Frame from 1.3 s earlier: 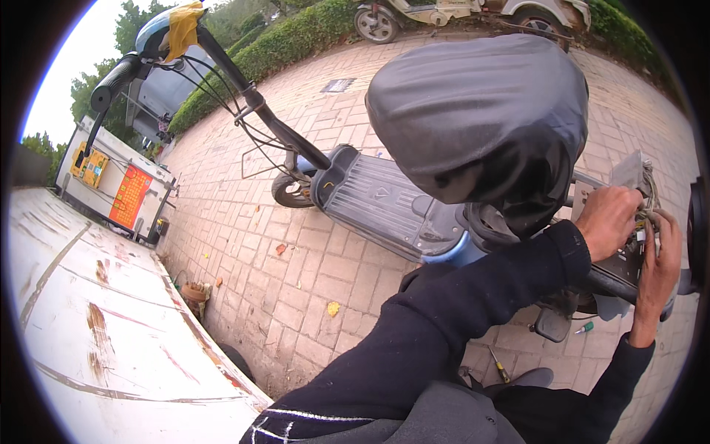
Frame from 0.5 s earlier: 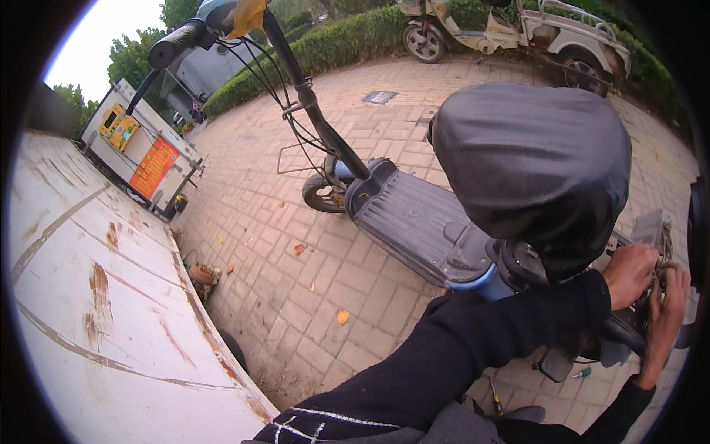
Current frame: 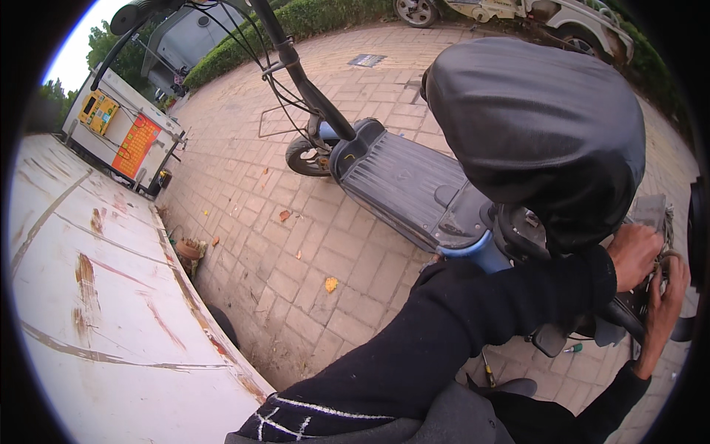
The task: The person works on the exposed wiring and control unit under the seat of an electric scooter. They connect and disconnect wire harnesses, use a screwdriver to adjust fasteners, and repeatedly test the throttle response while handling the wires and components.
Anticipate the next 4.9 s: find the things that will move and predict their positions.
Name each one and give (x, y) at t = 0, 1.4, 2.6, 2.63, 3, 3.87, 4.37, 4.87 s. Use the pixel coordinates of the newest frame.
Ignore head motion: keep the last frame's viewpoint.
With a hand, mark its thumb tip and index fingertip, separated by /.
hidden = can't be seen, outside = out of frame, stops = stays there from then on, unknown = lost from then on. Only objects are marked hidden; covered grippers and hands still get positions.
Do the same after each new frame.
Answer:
wire harness with white connectors: (662, 258) (654, 257) (663, 260) (663, 259) hidden hidden (646, 265) (647, 262)
left hand: (646, 262)/(649, 251) (639, 262)/(643, 244) (649, 264)/(649, 249) (649, 264)/(649, 248) (502, 306)/(513, 287) (279, 93)/(291, 97) (269, 97)/(281, 108) (261, 85)/(271, 97)

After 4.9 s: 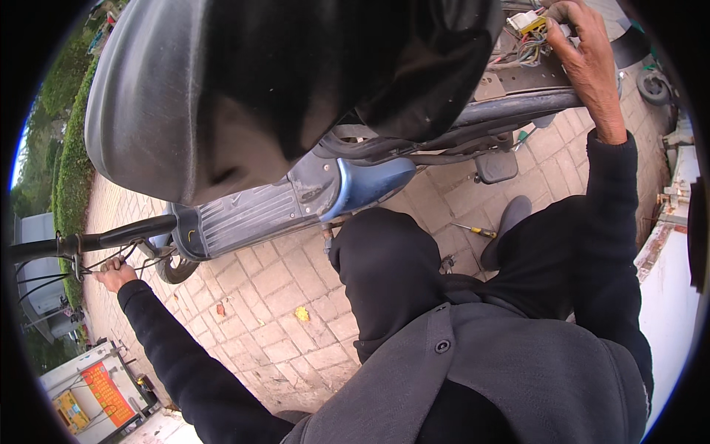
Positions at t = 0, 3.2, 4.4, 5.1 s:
right hand: (554, 27)/(566, 23) (373, 148)/(373, 132) (399, 138)/(394, 135) (405, 129)/(401, 128)

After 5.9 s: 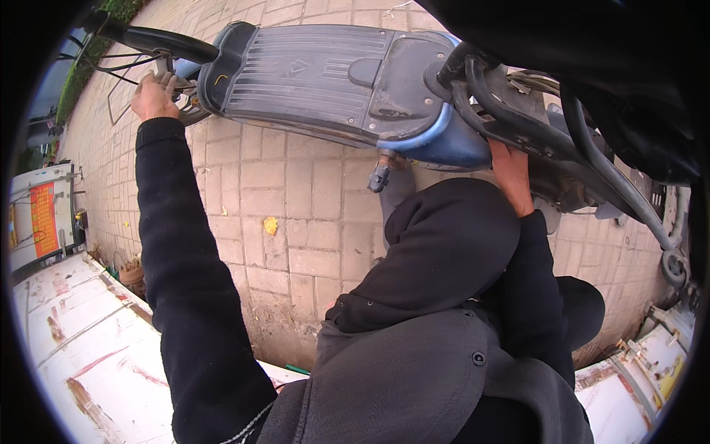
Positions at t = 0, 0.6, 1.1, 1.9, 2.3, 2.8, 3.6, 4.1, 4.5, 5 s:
black scooter cable: (146, 75) (140, 81) (140, 81) (140, 81) (140, 81) (140, 81) (121, 88) (124, 66) stops
left hand: (152, 74)/(155, 74) (332, 117)/(324, 111) (372, 122)/(368, 119) (348, 143)/(347, 140) (353, 150)/(352, 147) (377, 143)/(374, 137) (139, 80)/(145, 79) (107, 68)/(132, 61) stops
right hand: (488, 130)/(485, 123) (479, 121)/(478, 108) (470, 111)/(469, 102) (478, 127)/(477, 114) (479, 129)/(473, 121) (483, 130)/(479, 114) (498, 127)/(483, 115) (498, 135)/(488, 125) (488, 145)/(484, 131) (485, 153)/(480, 133)

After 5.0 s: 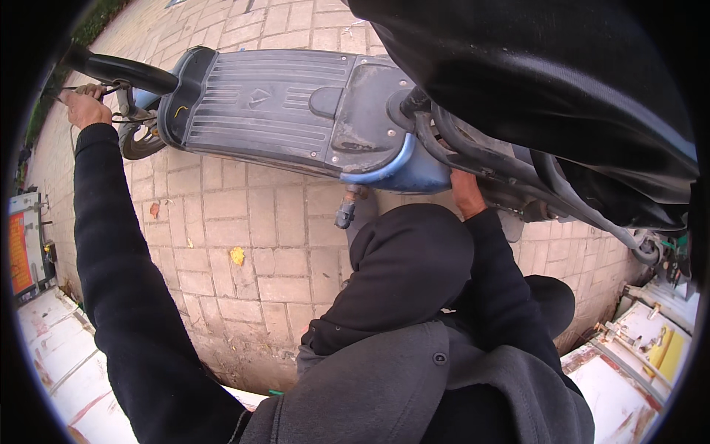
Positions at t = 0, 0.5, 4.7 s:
right hand: (445, 170)/(440, 151) (434, 160)/(431, 144) (450, 145)/(447, 137)

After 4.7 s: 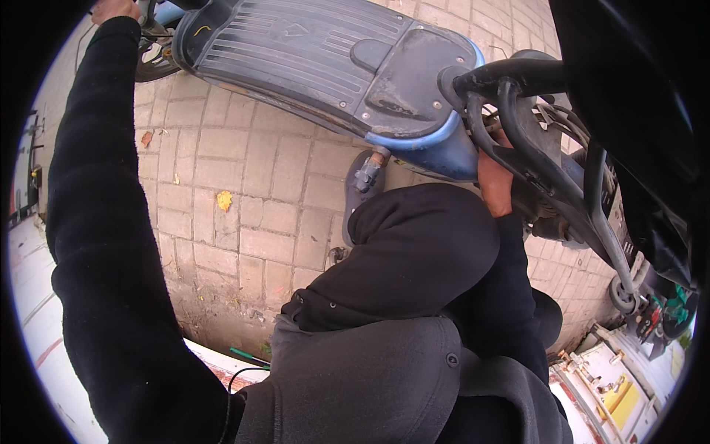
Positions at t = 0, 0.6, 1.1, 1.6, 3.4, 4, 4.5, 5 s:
right hand: (479, 138)/(478, 129) (478, 143)/(478, 133) (459, 145)/(464, 130) (458, 141)/(461, 127) (456, 135)/(458, 128) (451, 131)/(451, 121) (455, 134)/(456, 123) (456, 132)/(457, 121)

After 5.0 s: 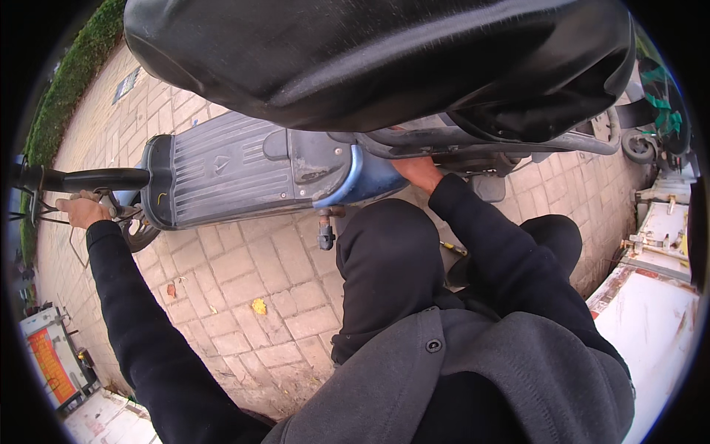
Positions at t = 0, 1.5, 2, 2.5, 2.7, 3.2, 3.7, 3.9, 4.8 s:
wire harness with white connectors: (583, 74) (583, 74) (583, 74) (583, 74) (583, 74) (583, 74) (583, 74) (583, 74) (567, 69)
black scooter cable: (80, 200) (70, 209) (77, 206) (70, 212) (67, 206) (79, 209) (75, 210) (84, 209) (34, 191)
left hand: (61, 205)/(80, 194) (54, 212)/(71, 208) (56, 209)/(75, 207) (49, 212)/(69, 212) (51, 211)/(70, 213) (54, 210)/(72, 211) (55, 212)/(73, 212) (82, 201)/(94, 200) (558, 76)/(541, 54)
right hand: (382, 148)/(378, 138) (396, 151)/(391, 139) (390, 152)/(385, 141) (388, 152)/(384, 141) (387, 154)/(384, 143) (383, 154)/(380, 147) (378, 152)/(377, 141) (405, 164)/(411, 161) (619, 117)/(604, 102)

